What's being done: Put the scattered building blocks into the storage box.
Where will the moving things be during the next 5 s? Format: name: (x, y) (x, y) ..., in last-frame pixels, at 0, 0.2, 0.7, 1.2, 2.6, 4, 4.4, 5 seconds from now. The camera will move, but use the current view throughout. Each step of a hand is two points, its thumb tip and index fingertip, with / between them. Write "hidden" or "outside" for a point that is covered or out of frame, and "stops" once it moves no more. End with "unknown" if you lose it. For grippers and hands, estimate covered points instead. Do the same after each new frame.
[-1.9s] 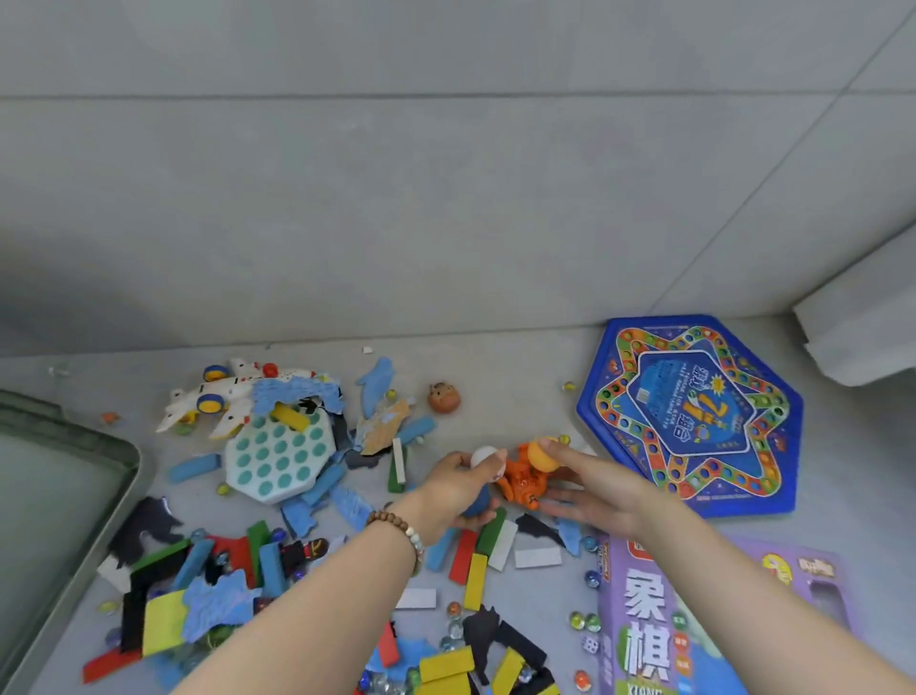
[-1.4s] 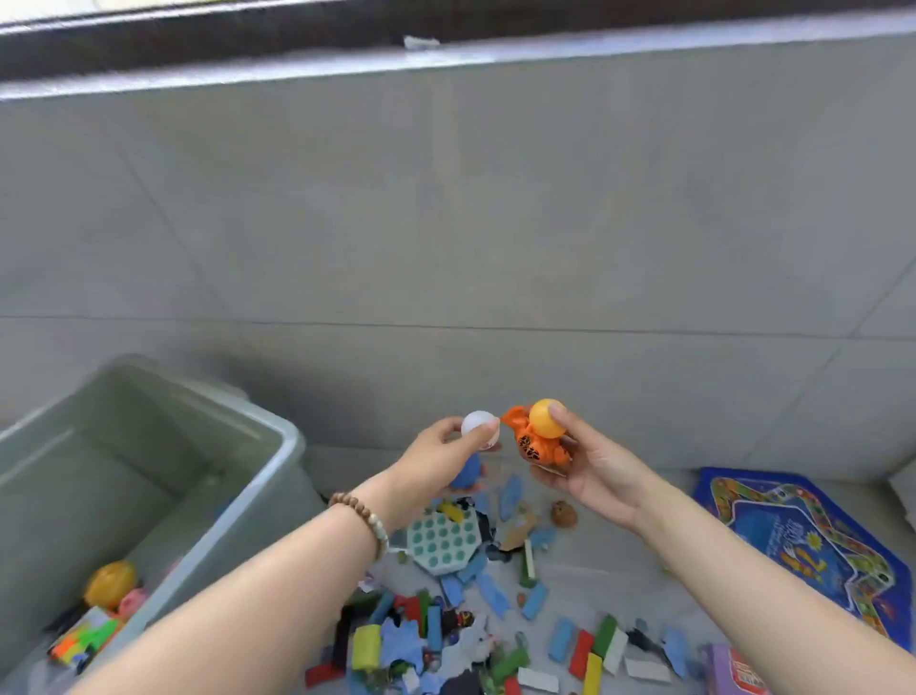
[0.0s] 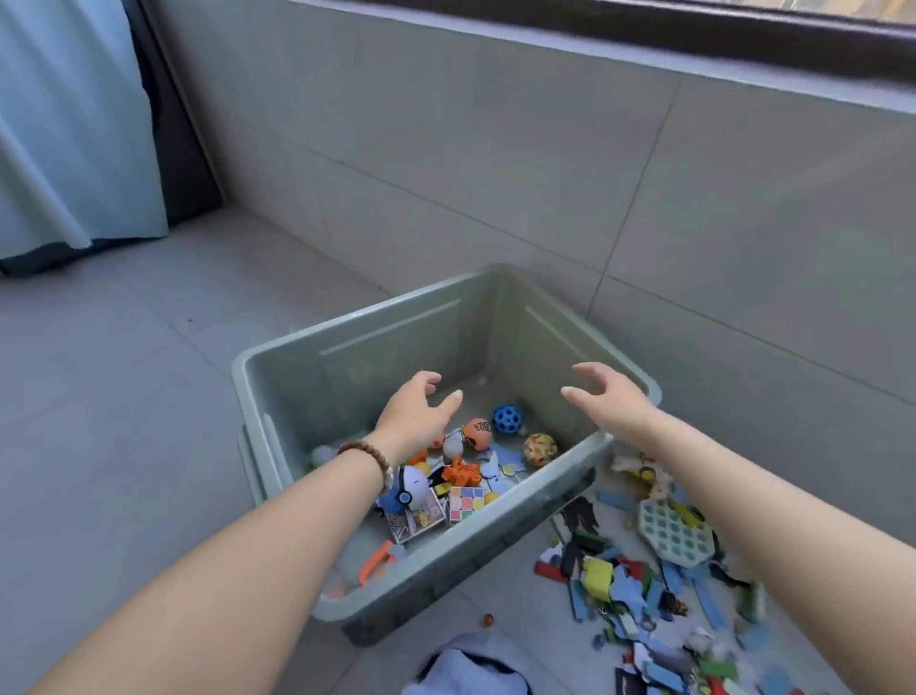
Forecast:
orange ping-pong ball: (408, 430) (376, 438) (376, 438) (376, 438) (376, 438) (376, 438) (376, 438) hidden
white toy airplane: (641, 471) (641, 471) (641, 471) (649, 472) (521, 340) (463, 413) stops
large blue puzzle piece: (697, 500) (697, 500) (697, 500) (697, 500) (588, 365) hidden hidden hidden
teal and white octagonal pop-it: (676, 532) (676, 532) (676, 532) (676, 532) (676, 532) (676, 532) (676, 532) (676, 551)
left hand: (459, 390)/(440, 375) (590, 374)/(563, 344) (728, 499)/(691, 464) (669, 473)/(628, 442) (512, 307)/(502, 294) (707, 454)/(679, 408) (688, 514)/(645, 480) (666, 524)/(650, 527)
right hand: (562, 385)/(572, 364) (706, 389)/(716, 361) (860, 555)/(872, 546) (721, 496)/(730, 501) (597, 357)/(609, 339) (823, 518)/(837, 479) (803, 576)/(816, 565) (751, 591)/(766, 605)

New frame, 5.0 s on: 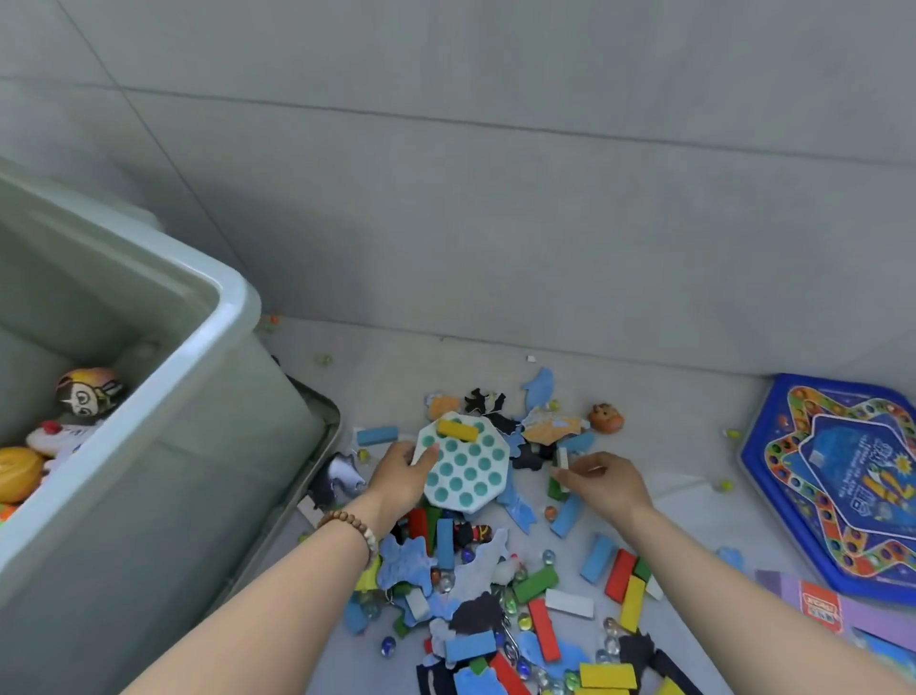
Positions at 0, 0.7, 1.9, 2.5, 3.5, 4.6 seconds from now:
teal and white octagonal pop-it: (462, 463) (483, 442) (453, 440) (450, 429) outside outside
yellow wooden block: (457, 430) (474, 409) (441, 408) (438, 396) outside hidden
white wooden block: (563, 463) (495, 439) (467, 433) (463, 421) hidden hidden
tan puzzle piece: (552, 428) (552, 428) (541, 429) (540, 423) outside hidden
orange-brown toy head ball: (605, 418) (603, 416) (508, 383) stops
left hand: (435, 441)/(427, 448) (444, 430)/(456, 433) (415, 433)/(425, 433) (408, 421)/(418, 422) outside (145, 461)/(169, 381)
right hand: (551, 467)/(569, 474) (597, 399)/(617, 393) (523, 407)/(561, 415) (546, 419)/(555, 434) outside (440, 454)/(471, 362)

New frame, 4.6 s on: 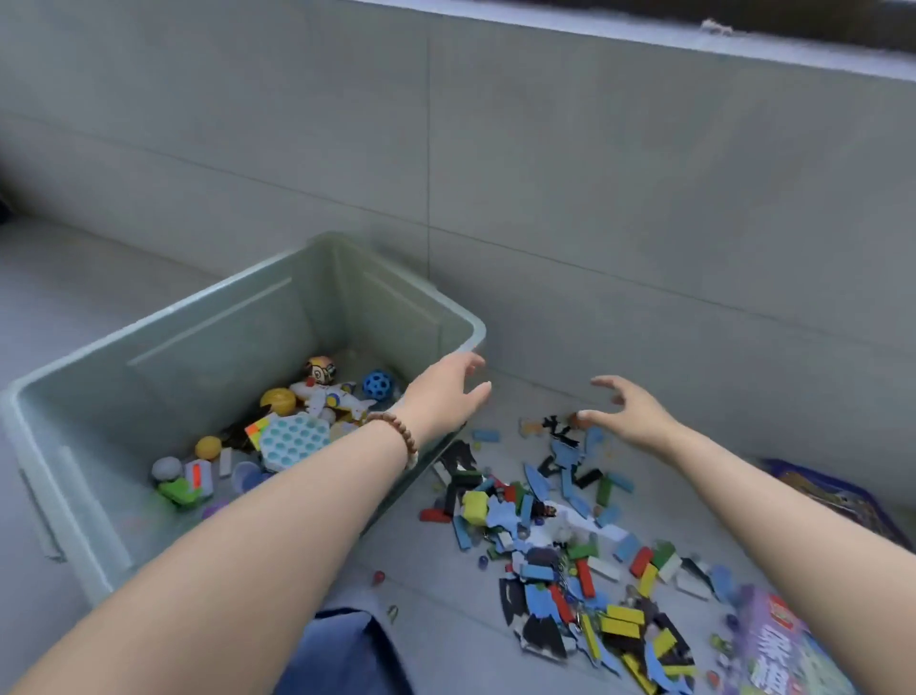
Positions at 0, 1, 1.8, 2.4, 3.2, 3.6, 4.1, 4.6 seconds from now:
bunch of yellow cube, blocks and puzzle pieces: (491, 510) (492, 509) (503, 499) (541, 447) (254, 370) (258, 473) stops
left hand: (488, 378)/(482, 357) (494, 517)/(458, 483) (506, 504)/(488, 488) (547, 447)/(535, 440) (258, 369)/(253, 356) (247, 408)/(220, 381) (455, 426)/(450, 372) (404, 463)/(407, 372)
right hand: (576, 412)/(588, 381) (507, 516)/(527, 485) (512, 508)/(515, 487) (549, 459)/(551, 441) (280, 376)/(284, 356) (348, 389)/(352, 358) (542, 444)/(550, 396) (479, 463)/(488, 426)

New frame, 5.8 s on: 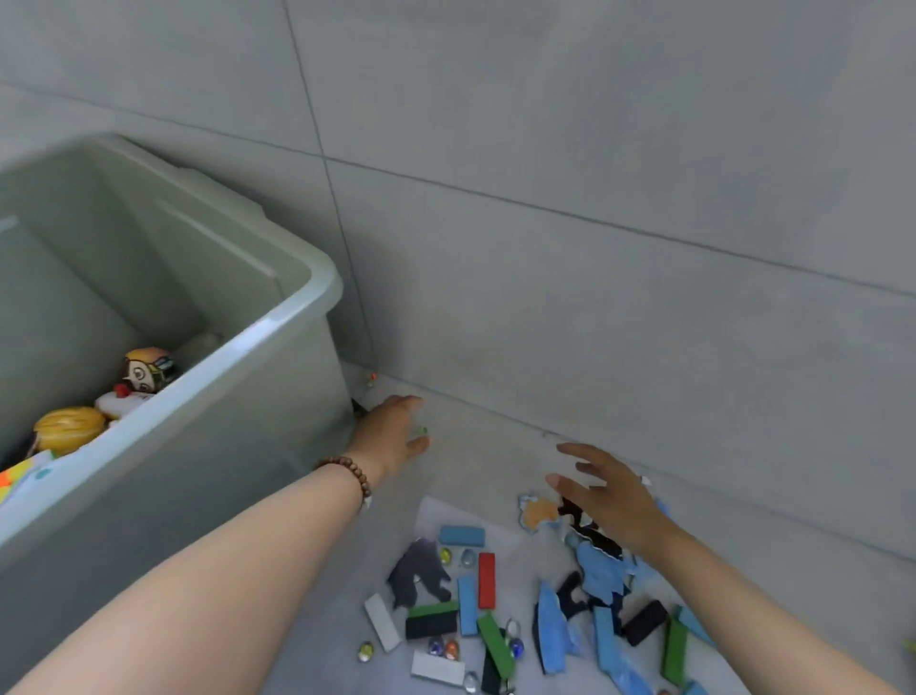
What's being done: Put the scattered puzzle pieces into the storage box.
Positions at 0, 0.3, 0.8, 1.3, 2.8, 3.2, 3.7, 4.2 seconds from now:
orange-brown toy head ball: hidden hidden (625, 502) (561, 536) (504, 694) outside outside outside
handful of glass marbles: hidden hidden hidden hidden outside (600, 679) (516, 644) (513, 649)
left hand: (429, 436)/(418, 396) (425, 440)/(430, 429) (545, 465)/(557, 475) (573, 491)/(574, 514) (522, 611)/(532, 640) (475, 662)/(488, 672) (440, 645)/(455, 663) (436, 639)/(449, 656)
right hand: (545, 473)/(551, 446) (573, 473)/(574, 452) (613, 516)/(619, 489) (675, 504)/(676, 495) outside/(661, 687) (641, 661)/(625, 671) (511, 643)/(525, 640) (486, 649)/(512, 642)

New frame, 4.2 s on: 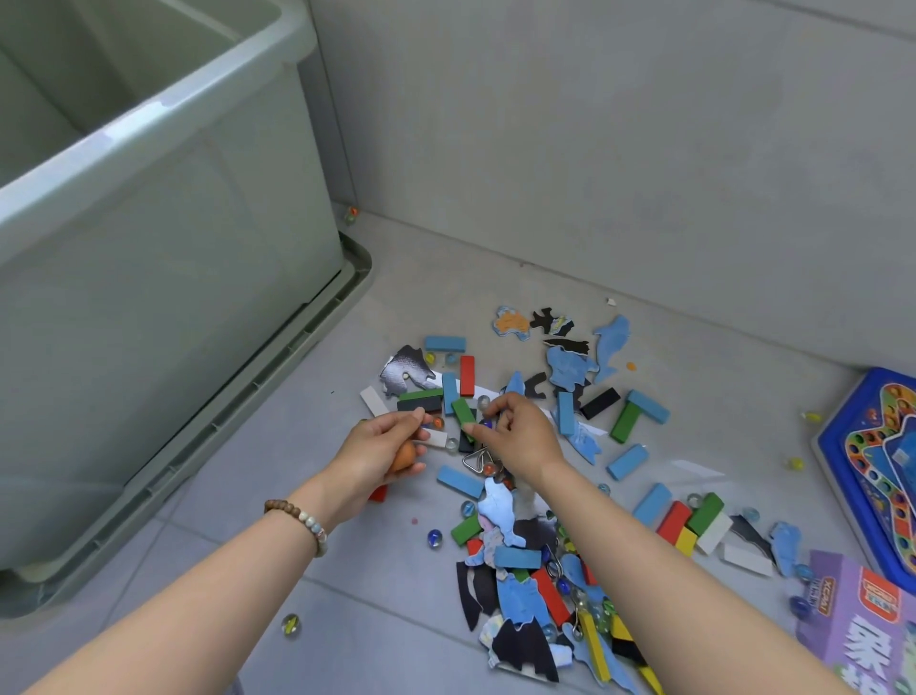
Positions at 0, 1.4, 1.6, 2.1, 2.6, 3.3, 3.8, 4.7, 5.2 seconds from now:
orange-brown toy head ball: (404, 456) (232, 577) (249, 648) (225, 616) (198, 582) (221, 589) hidden hidden hidden
handful of glass marbles: (488, 421) hidden (450, 537) (403, 531) (351, 523) hidden hidden hidden (297, 447)
yellow-green glass marble: (291, 625) (291, 625) (291, 625) (276, 627) (191, 571) (203, 584) hidden hidden hidden
left hand: (422, 406)/(434, 419) (281, 528)/(254, 560) (278, 607)/(271, 612) (310, 611)/(289, 624) (200, 544)/(218, 527) (215, 534)/(218, 559) (274, 568)/(266, 559) (246, 472)/(237, 478) (255, 454)/(255, 459)
right hand: (465, 421)/(487, 417) (417, 524)/(438, 511) (421, 537)/(436, 526) (395, 515)/(389, 526) (337, 470)/(314, 507) (302, 488)/(292, 512) (316, 472)/(331, 454) (280, 446)/(286, 442) (284, 449)/(293, 443)

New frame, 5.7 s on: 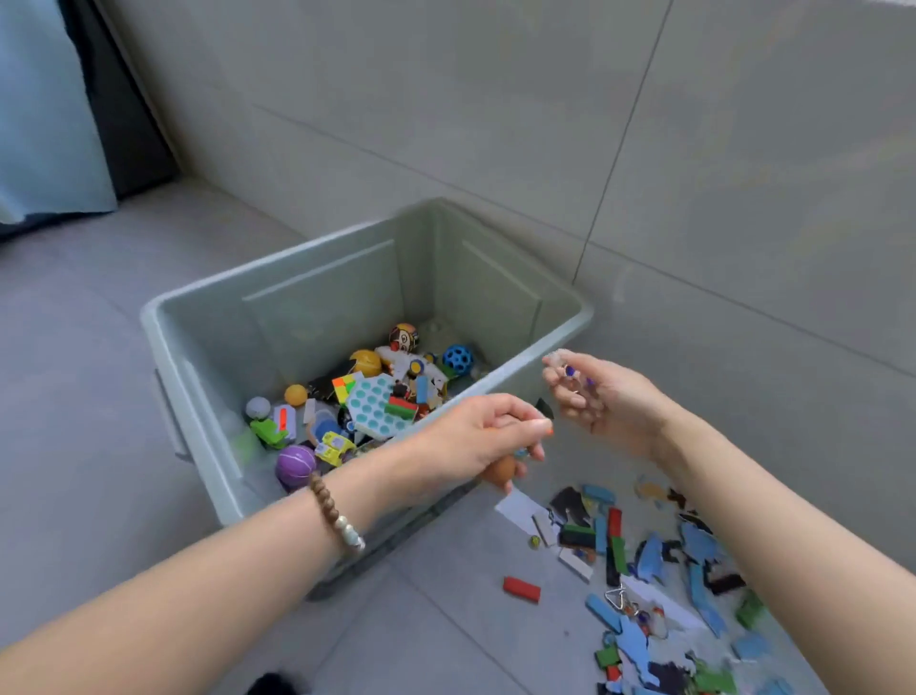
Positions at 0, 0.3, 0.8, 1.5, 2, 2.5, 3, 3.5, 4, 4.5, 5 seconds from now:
orange-brown toy head ball: (499, 469) (321, 391) (335, 403) (353, 418) hidden hidden hidden hidden hidden hidden hidden
handful of glass marbles: (575, 378) (408, 359) hidden hidden hidden hidden hidden hidden hidden hidden hidden
red wooden block: (521, 589) (521, 589) (521, 589) (521, 589) (502, 548) (507, 553) (508, 573) (506, 532) (513, 528) (506, 523) (526, 524)
left hand: (543, 420)/(542, 430) (341, 353)/(344, 368) (354, 317)/(354, 311) (539, 581)/(533, 550) (519, 548)/(511, 536) (526, 545)/(518, 537) (524, 542)/(528, 546) (541, 535)/(531, 531) (535, 524)/(526, 520) (543, 520)/(530, 525) (564, 523)/(559, 535)
right hand: (553, 355)/(549, 364) (387, 347)/(383, 353) (463, 321)/(458, 300) (601, 562)/(601, 544) (568, 562)/(572, 536) (561, 561)/(568, 549) (598, 543)/(591, 533) (596, 576)/(594, 560) (580, 553)/(581, 555) (613, 522)/(618, 530) (608, 540)/(620, 551)

